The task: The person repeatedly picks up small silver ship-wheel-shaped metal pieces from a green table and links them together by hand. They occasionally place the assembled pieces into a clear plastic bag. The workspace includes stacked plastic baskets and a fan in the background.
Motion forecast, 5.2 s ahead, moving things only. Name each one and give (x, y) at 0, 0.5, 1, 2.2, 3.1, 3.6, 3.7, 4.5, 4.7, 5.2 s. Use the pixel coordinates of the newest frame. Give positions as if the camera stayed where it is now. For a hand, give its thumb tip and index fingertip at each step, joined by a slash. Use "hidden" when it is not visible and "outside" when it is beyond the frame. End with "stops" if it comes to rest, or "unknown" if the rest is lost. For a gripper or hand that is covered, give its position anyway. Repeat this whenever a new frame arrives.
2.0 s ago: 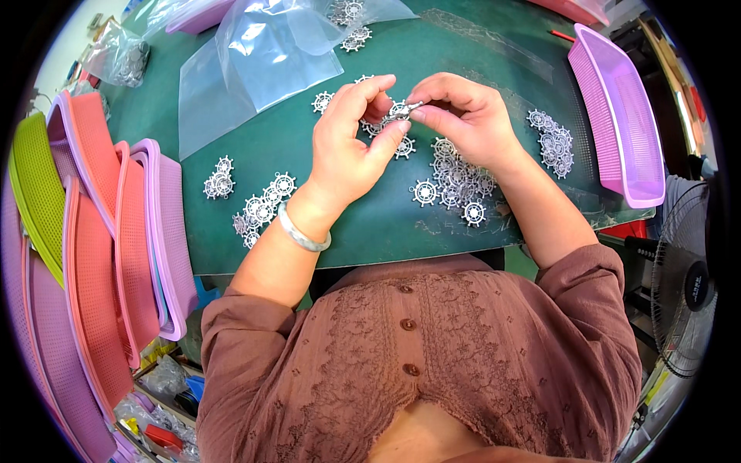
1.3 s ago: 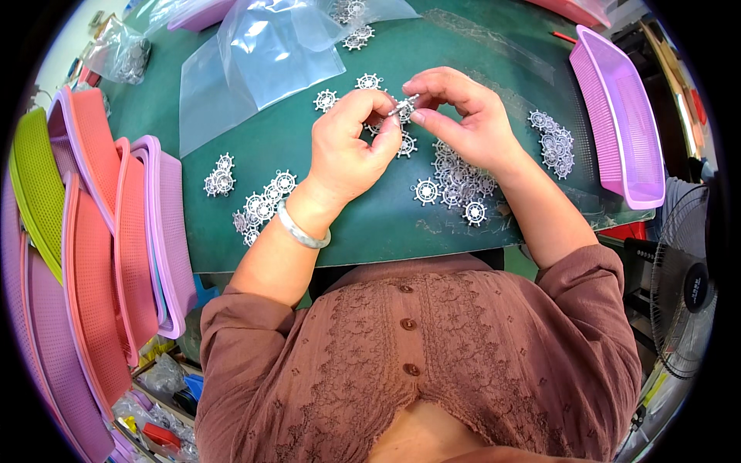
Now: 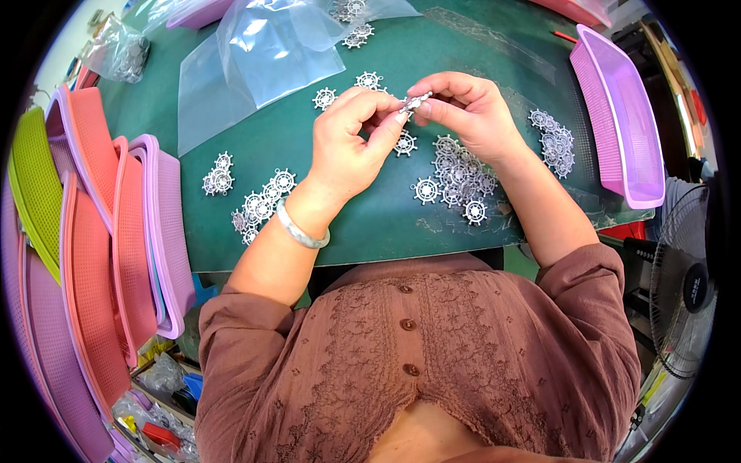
left hand: (401, 119)/(399, 108) (398, 117)/(397, 108) (396, 114)/(395, 109) (394, 115)/(392, 111) (388, 109)/(388, 107) (390, 109)/(391, 107) (390, 110)/(391, 108) (391, 109)/(398, 104) (389, 108)/(397, 110) (380, 100)/(390, 112)

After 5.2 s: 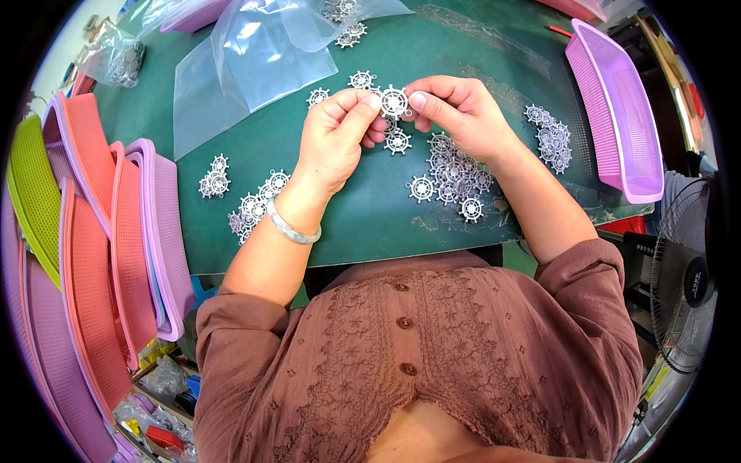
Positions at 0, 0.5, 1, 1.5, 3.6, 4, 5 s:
left hand: (373, 99)/(384, 111) (371, 94)/(382, 115) (368, 91)/(379, 105) (367, 89)/(379, 105) (381, 109)/(385, 73) (381, 111)/(387, 74) (366, 100)/(370, 91)

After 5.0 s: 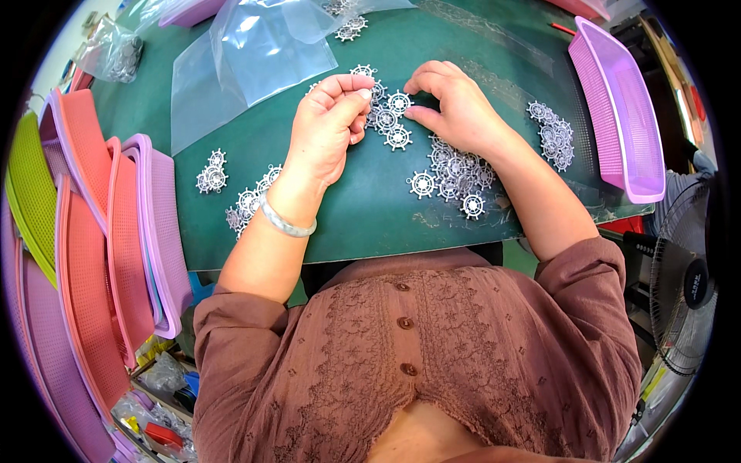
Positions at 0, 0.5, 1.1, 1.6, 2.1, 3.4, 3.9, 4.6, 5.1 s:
silver ship-wheel charm: (398, 103) (401, 85) (393, 91) (393, 92) (397, 91) (399, 101) (402, 95) stops
left hand: (367, 94)/(371, 85) (383, 99)/(385, 90) (376, 93)/(380, 95) (375, 92)/(380, 96) (384, 97)/(389, 92) (391, 109)/(391, 92) (392, 111)/(386, 102) stops
right hand: (413, 110)/(411, 92) (415, 92)/(417, 87) (415, 92)/(406, 92) (415, 95)/(406, 96) (417, 95)/(412, 91) (412, 108)/(411, 94) stops

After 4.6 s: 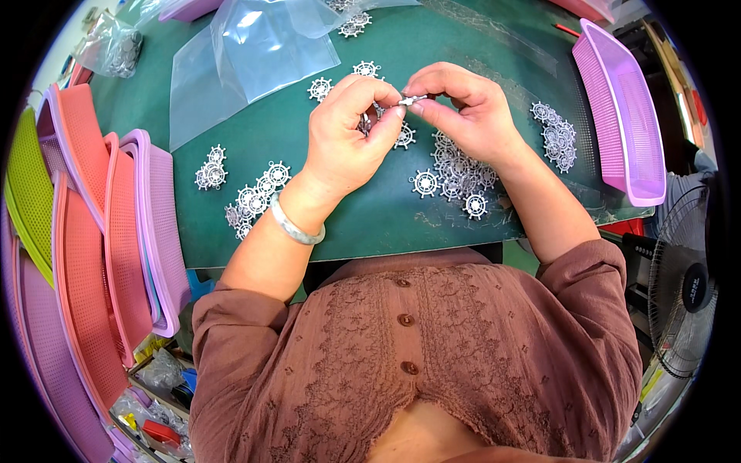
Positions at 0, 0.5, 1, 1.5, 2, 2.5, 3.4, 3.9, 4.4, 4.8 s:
silver ship-wheel charm: (412, 100) (410, 97) (318, 130) (300, 144) (283, 157) stops
silver ship-wheel charm: (390, 116) (390, 116) (390, 116) (397, 113) (402, 95) stops
left hand: (398, 111)/(395, 104) (398, 111)/(393, 102) (304, 133)/(301, 133) (328, 135)/(320, 119) (389, 108)/(387, 95) (385, 107)/(387, 96) (384, 107)/(386, 98) (388, 111)/(385, 102) stops
right hand: (415, 106)/(411, 92) (416, 107)/(412, 93) (408, 114)/(407, 95) (400, 120)/(404, 102) (410, 104)/(418, 91) stops

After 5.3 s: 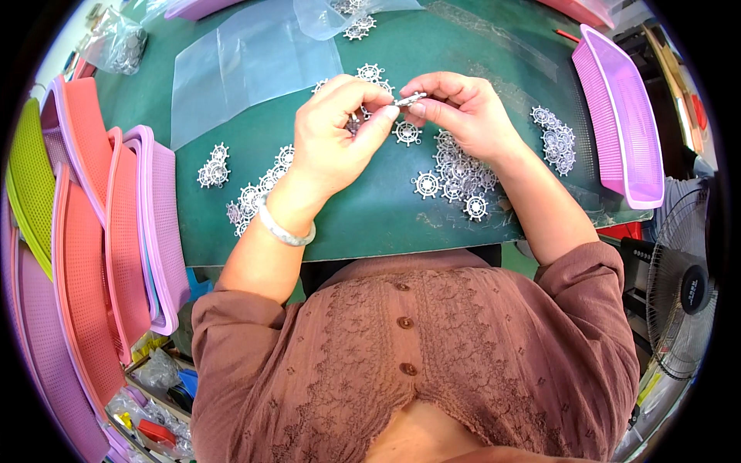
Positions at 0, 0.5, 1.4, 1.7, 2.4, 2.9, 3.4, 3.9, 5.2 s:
silver ship-wheel charm: (410, 100) (421, 88) (422, 71) (410, 76) (403, 83) (407, 85) (406, 85) (404, 85) (388, 81)
left hand: (390, 111)/(386, 103) (296, 160)/(296, 148) (401, 61)/(410, 70) (386, 66)/(395, 80) (380, 76)/(387, 91) (380, 73)/(390, 83) (390, 79)/(391, 64) (387, 77)/(390, 60) (386, 90)/(388, 56)
right hand: (414, 106)/(402, 95) (429, 94)/(415, 88) (435, 80)/(421, 78) (431, 88)/(416, 85) (425, 87)/(410, 100) (426, 89)/(411, 84) (427, 89)/(415, 72) (427, 93)/(419, 80) (410, 141)/(406, 110)

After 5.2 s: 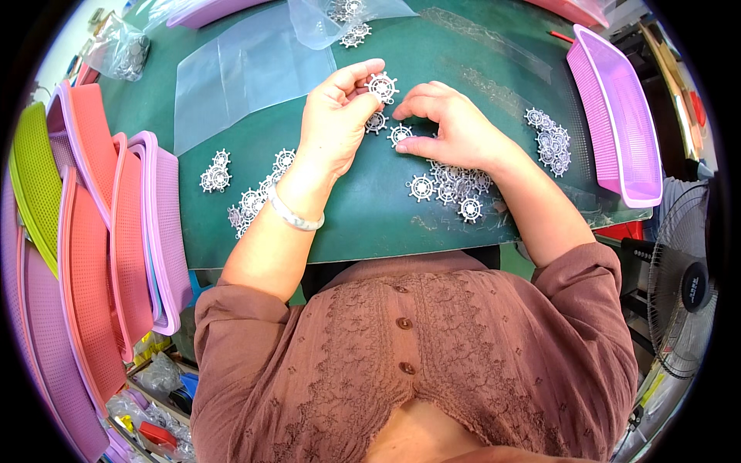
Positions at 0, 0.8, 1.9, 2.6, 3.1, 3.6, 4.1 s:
silver ship-wheel charm: (382, 88) (382, 88) (368, 110) (368, 110) (346, 109) hidden hidden
silver ship-wheel charm: (401, 135) (405, 132) (415, 94) (414, 94) (389, 89) hidden hidden
silver ship-wheel charm: (375, 122) (375, 122) (375, 122) (375, 122) (375, 122) (375, 122) (381, 97)
left hand: (380, 96)/(382, 63) (379, 94)/(381, 64) (398, 106)/(399, 97) (396, 104)/(397, 95) (375, 107)/(371, 102) (268, 164)/(261, 167) (379, 110)/(370, 99)
right hand: (405, 145)/(401, 115) (411, 143)/(405, 115) (417, 103)/(422, 88) (420, 101)/(421, 89) (417, 100)/(413, 85) (383, 119)/(384, 102) (401, 98)/(398, 93)

